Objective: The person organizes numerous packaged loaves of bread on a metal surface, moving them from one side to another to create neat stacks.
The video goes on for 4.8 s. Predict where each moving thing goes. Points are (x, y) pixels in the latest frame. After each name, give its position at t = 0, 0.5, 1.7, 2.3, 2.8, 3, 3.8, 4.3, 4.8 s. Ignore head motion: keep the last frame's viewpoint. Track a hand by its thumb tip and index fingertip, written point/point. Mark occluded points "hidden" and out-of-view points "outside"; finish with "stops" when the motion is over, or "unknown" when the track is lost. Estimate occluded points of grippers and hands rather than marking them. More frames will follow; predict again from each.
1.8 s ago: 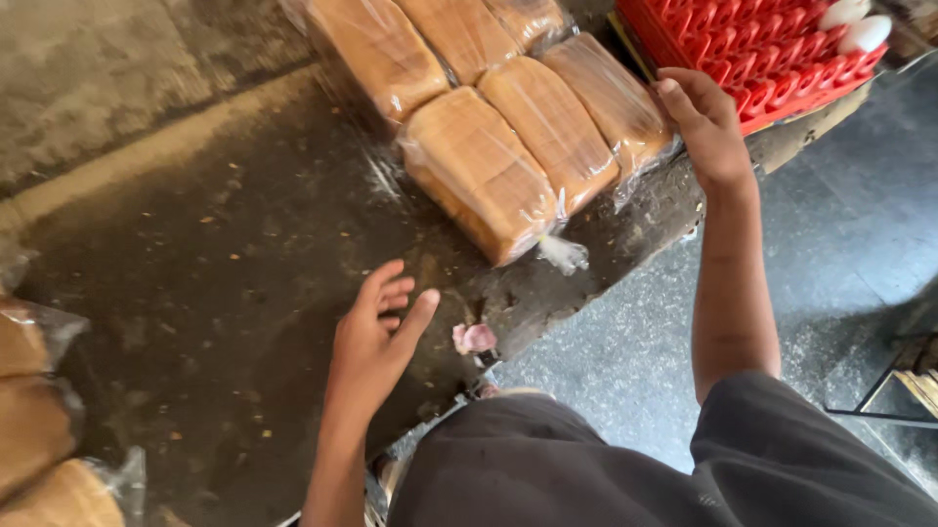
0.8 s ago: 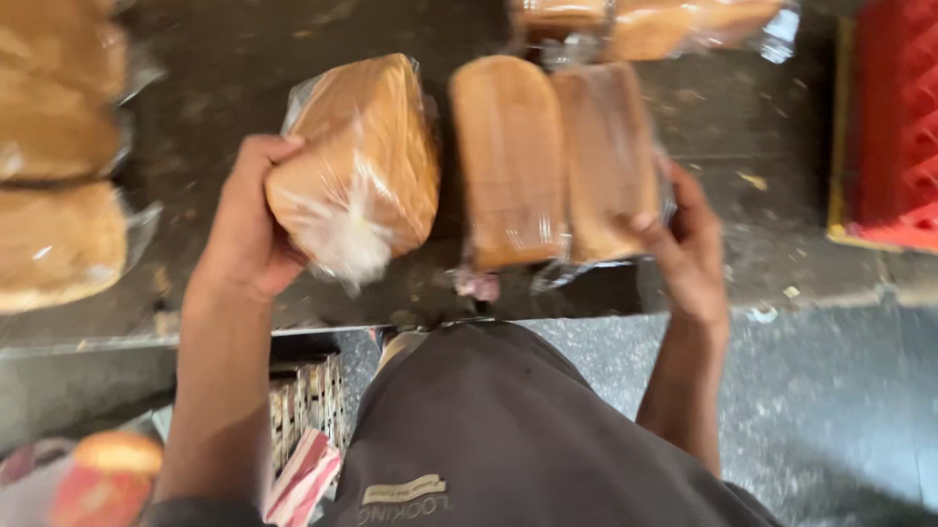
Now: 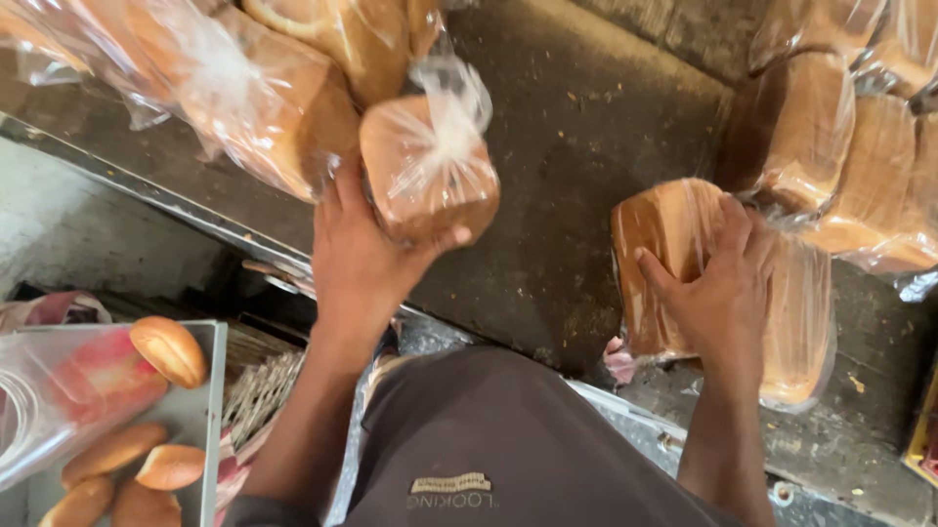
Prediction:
bagged golden bread loaf with yellow tie: (428, 168) (490, 110) (540, 26) outside stops
bagged golden bread loaf: (671, 271) (728, 26) outside stops
bagged brown bread loaf: (794, 322) (794, 322) (794, 322) (804, 251) (504, 87) (495, 87) (499, 52) stops
bagged bread loaf with dark sides: (791, 132) (791, 132) (791, 132) (791, 132) (791, 132) (791, 132) (791, 132) (806, 130) outside
left hand: (461, 239)/(349, 153) (491, 181)/(430, 99) (557, 126)/(485, 55) (511, 109)/(449, 59) (531, 195)/(441, 118) (533, 189)/(432, 125) (491, 190)/(422, 136) (553, 206)/(552, 181) (569, 205)/(565, 184)
right hand: (643, 263)/(705, 205) (722, 72)/outside (599, 123)/(637, 63) (798, 267)/(923, 234) (554, 200)/(568, 119) (676, 38)/(677, 17) (737, 1)/outside (783, 86)/(896, 35) outside

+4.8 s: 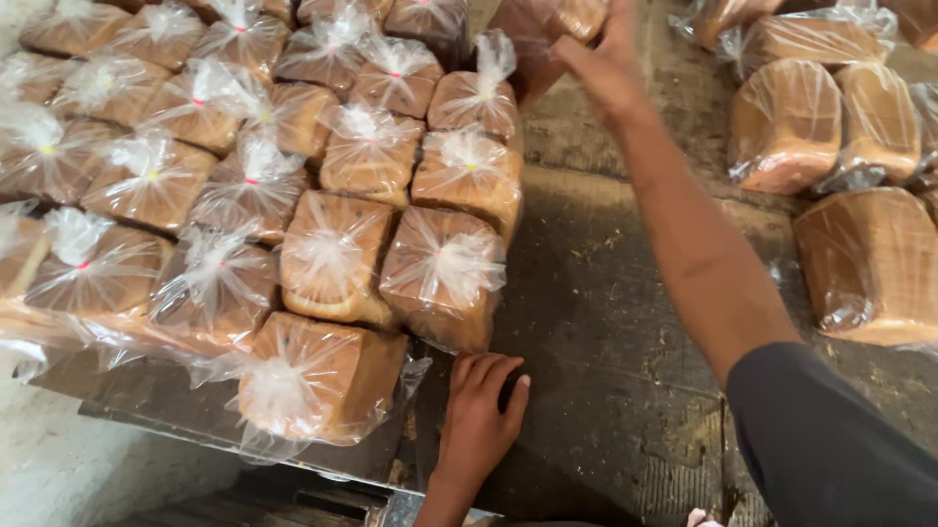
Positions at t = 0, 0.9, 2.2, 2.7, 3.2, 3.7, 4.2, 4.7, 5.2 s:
bagged bread loaf with dark sides: (545, 32) (483, 42) stops
bagged bread loaf with white knot: (872, 263) hidden (911, 296) (868, 232) (674, 267) (628, 398) (497, 520) (367, 382) (404, 361)
bagged bread loaf with pink tie: outside outside outside outside (829, 373) (722, 430) (833, 393) (767, 411) (724, 209)
left hand: (524, 380)/(515, 360) (336, 398)/(192, 444) (355, 459)/(272, 472) (650, 441)/(634, 389) (737, 335)/(626, 276) (662, 493)/(545, 380) outside/(399, 502) (455, 440)/(340, 461) (486, 452)/(375, 483)
right hand: (565, 44)/outside (593, 208)/(609, 158) (855, 233)/outside outside (757, 338)/(819, 288) (690, 401)/(713, 304) (845, 360)/(835, 297) (797, 353)/(783, 319) (735, 186)/(783, 137)

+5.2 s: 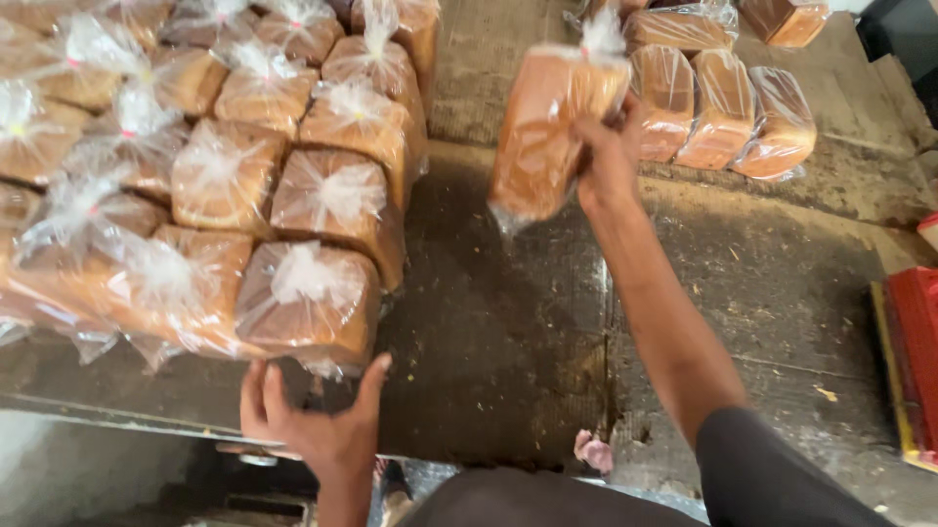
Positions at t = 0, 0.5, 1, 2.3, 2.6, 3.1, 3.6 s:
bagged bread loaf with pink tie: (557, 132) (442, 64) (453, 26) stops
bunch of three bagged bread loaves: (718, 110) (718, 110) (715, 102) (739, 107) (528, 123) (471, 118) (476, 127)
left hand: (380, 359)/(266, 376) (376, 376)/(366, 375) (463, 344)/(454, 329) (644, 183)/(574, 140) (521, 216)/(461, 212) (494, 239)/(421, 223) (498, 252)/(441, 246)
right hand: (577, 122)/(612, 82) (471, 94)/(478, 75) (739, 76)/(765, 67) (733, 131)/(735, 102) (548, 72)/(519, 78) (488, 98)/(481, 102) (535, 98)/(544, 99)

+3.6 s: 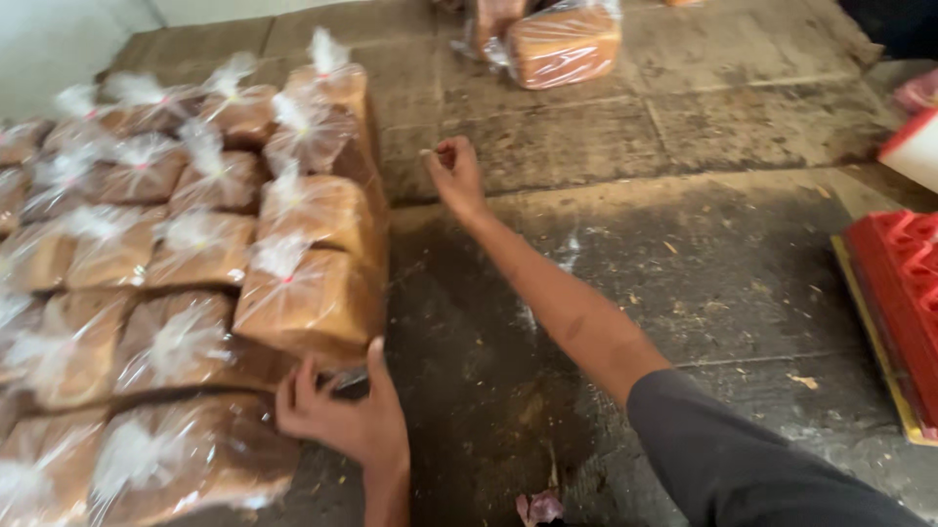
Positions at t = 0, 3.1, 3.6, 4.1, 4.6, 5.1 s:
bagged narrow brown bread loaf: hidden (400, 42) (378, 53) stops
bagged golden bread loaf with pink tie: hidden outside (568, 83) stops
left hand: (380, 344)/(303, 360) (458, 45)/(444, 40) (454, 54)/(441, 39) (454, 52)/(443, 39) (454, 51)/(444, 40) (456, 53)/(449, 44)
right hand: (427, 150)/(440, 147) outside unknown

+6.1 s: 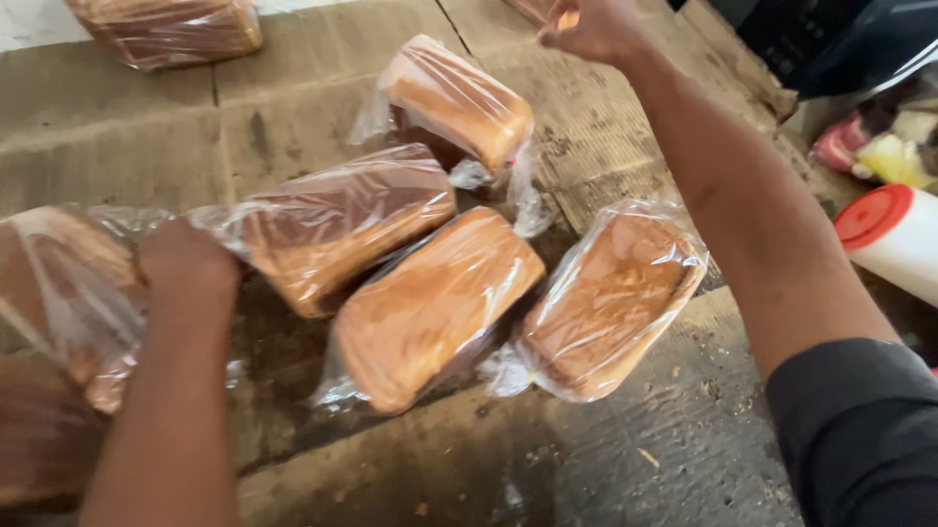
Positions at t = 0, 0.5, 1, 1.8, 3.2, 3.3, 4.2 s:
bagged narrow brown bread loaf: (73, 300) (73, 300) (73, 300) (73, 300) outside outside hidden
bagged bread loaf with yellow tie: (613, 303) (613, 303) (613, 303) (613, 303) outside outside outside
bagged light golden bread loaf: hidden hidden hidden (512, 162) (629, 408) stops
left hand: (224, 252)/(208, 245) (172, 270)/(143, 262) (272, 297)/(258, 299) (236, 396)/(225, 391) outside outside unknown

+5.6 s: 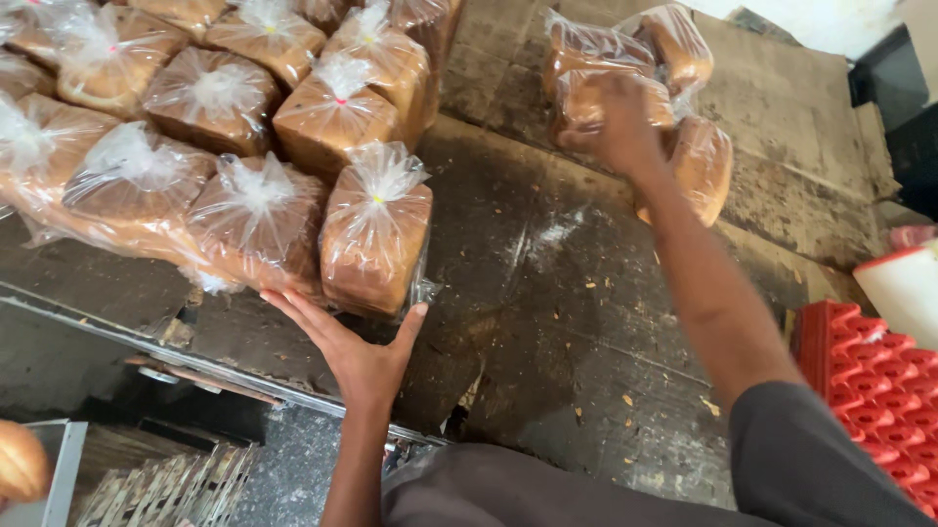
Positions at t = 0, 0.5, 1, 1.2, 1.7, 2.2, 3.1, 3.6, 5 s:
bagged bread loaf with yellow tie: (375, 237) (382, 249) (387, 247) (386, 246) (393, 256) (388, 248) (395, 252) (387, 262) (390, 277)
bagged golden bread loaf with pink tie: (608, 111) (606, 128) (551, 137) (485, 185) (488, 155) (477, 186) stops
bagged light golden bread loaf: (695, 171) (695, 171) (695, 171) (695, 171) (695, 171) (695, 171) (712, 188) (711, 117) (480, 138)
left hand: (424, 311)/(277, 291) (421, 316)/(294, 294) (419, 316)/(299, 295) (420, 316)/(301, 295) (422, 324)/(306, 302) (415, 318)/(297, 305) (429, 323)/(316, 299) (426, 331)/(307, 306) (442, 337)/(339, 316)
right hand: (564, 145)/(590, 84) (593, 170)/(613, 82) (541, 169)/(564, 109) (473, 230)/(465, 195) (523, 210)/(524, 96) (455, 144)/(457, 85) (689, 190)/(764, 177) (734, 174)/(706, 120) (523, 207)/(539, 121)

